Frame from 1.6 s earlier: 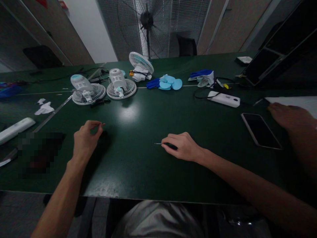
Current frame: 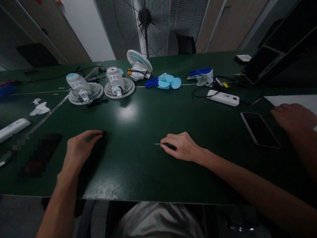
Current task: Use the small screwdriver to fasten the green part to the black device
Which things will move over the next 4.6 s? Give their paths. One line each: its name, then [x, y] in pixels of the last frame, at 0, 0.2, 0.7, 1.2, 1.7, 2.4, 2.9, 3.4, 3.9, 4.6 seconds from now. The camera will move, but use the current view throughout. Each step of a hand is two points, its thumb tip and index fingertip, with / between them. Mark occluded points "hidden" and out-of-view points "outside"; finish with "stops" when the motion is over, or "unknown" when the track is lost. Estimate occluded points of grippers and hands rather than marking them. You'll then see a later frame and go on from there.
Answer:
small black device: [101, 135] [101, 135] [101, 135] [101, 135] [101, 135] [101, 135] [101, 135] [101, 135] [99, 136] [111, 132]
left hand: [101, 137]/[101, 134] [98, 135]/[98, 131] [98, 134]/[98, 131] [98, 134]/[98, 131] [99, 134]/[98, 130] [98, 133]/[97, 131] [99, 132]/[97, 131] [98, 132]/[97, 131] [99, 138]/[102, 132] [111, 132]/[111, 129]

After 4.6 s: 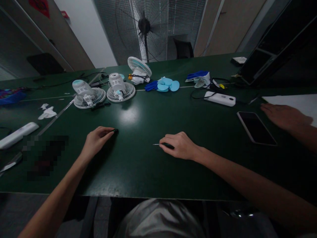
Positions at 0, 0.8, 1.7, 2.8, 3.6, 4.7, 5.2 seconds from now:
small black-handled screwdriver: [164, 145] [173, 140] [173, 134] [171, 136] stops
small black device: [113, 132] [152, 140] [150, 137] [143, 141] [94, 131] [89, 132] [89, 132]
tiny green part: [115, 130] [158, 140] hidden hidden hidden [92, 129] [92, 129]
left hand: [114, 133]/[114, 130] [157, 143]/[161, 140] [154, 139]/[156, 136] [144, 146]/[149, 143] [99, 131]/[100, 128] [92, 133]/[90, 129] [92, 132]/[90, 129]
right hand: [162, 147]/[160, 145] [171, 141]/[169, 140] [170, 136]/[168, 135] [168, 137]/[166, 135] stops

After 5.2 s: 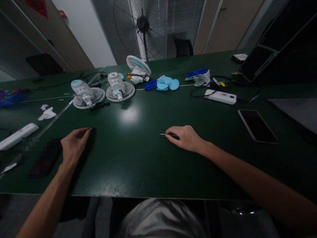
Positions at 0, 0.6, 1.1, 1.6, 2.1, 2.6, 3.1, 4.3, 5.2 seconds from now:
small black-handled screwdriver: [170, 135] [170, 135] [170, 135] [170, 135] [170, 135] [170, 135] [170, 135] [171, 135] [174, 140]
small black device: [88, 132] [89, 132] [89, 133] [87, 132] [87, 132] [87, 133] [87, 133] [152, 145] [152, 144]
tiny green part: [91, 129] hidden hidden hidden hidden hidden hidden [159, 143] [158, 142]
left hand: [91, 133]/[89, 130] [92, 132]/[89, 128] [92, 133]/[92, 130] [90, 132]/[89, 128] [90, 132]/[88, 130] [91, 132]/[88, 129] [91, 132]/[88, 130] [159, 147]/[163, 144] [158, 145]/[160, 142]
right hand: [168, 137]/[166, 135] [168, 137]/[165, 135] [168, 137]/[166, 135] [168, 137]/[166, 135] [168, 138]/[166, 135] [168, 138]/[165, 134] [168, 137]/[166, 135] [169, 136]/[167, 135] [171, 142]/[170, 142]

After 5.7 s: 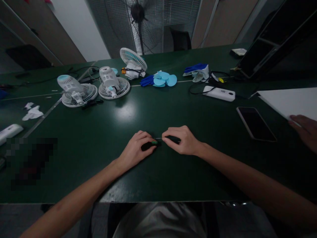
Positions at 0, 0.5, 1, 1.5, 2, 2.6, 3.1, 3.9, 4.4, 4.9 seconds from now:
small black-handled screwdriver: [169, 139] [172, 140] [171, 140] [170, 140] [168, 141] [170, 137] [169, 138] [168, 140] [164, 142] [175, 127]
tiny green part: [155, 143] [157, 138] [156, 137] [156, 139] [156, 141] [155, 140] [154, 140] [154, 139] [152, 152] [152, 152]
left hand: [155, 147]/[157, 144] [155, 141]/[158, 138] [153, 142]/[157, 138] [154, 144]/[158, 139] [154, 145]/[156, 140] stops
right hand: [165, 140]/[163, 140] [170, 140]/[168, 140] [169, 140]/[168, 141] [168, 141]/[165, 140] [165, 143]/[162, 141] [168, 139]/[165, 138] [166, 140]/[164, 139] [166, 141]/[163, 140] [160, 145]/[156, 142] [171, 128]/[169, 127]

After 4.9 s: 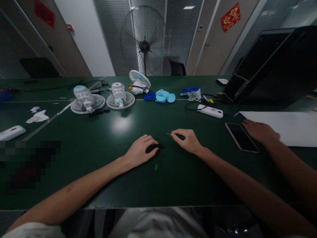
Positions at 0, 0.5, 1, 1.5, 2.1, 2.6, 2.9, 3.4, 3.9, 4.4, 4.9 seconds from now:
small black device: [153, 147] [147, 165] [110, 132] [110, 130] [113, 133] [116, 135] [114, 133] [111, 131] stops
tiny green part: [156, 167] [149, 156] [121, 133] [121, 133] hidden hidden hidden [109, 122] [108, 124] [111, 128] [111, 129]
left hand: [157, 150]/[159, 146] [143, 170]/[151, 167] [112, 135]/[115, 130] [113, 131]/[113, 125] [122, 137]/[126, 128] [120, 136]/[123, 132] [120, 134]/[123, 131] [106, 127]/[108, 123] [107, 127]/[106, 124] [111, 130]/[111, 127] [109, 132]/[111, 128]

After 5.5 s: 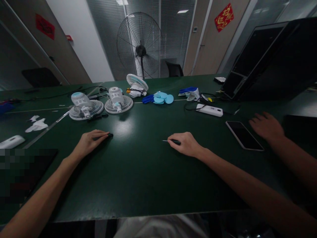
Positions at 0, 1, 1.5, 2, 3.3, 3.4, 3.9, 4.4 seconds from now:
small black device: [109, 136] [109, 133] [110, 133] [154, 149] stops
tiny green part: [109, 134] [111, 131] [113, 132] [159, 148] [157, 146] [157, 146] [157, 146] hidden
left hand: [108, 138]/[110, 134] [109, 136]/[109, 130] [112, 134]/[112, 131] [158, 151]/[161, 148] stops

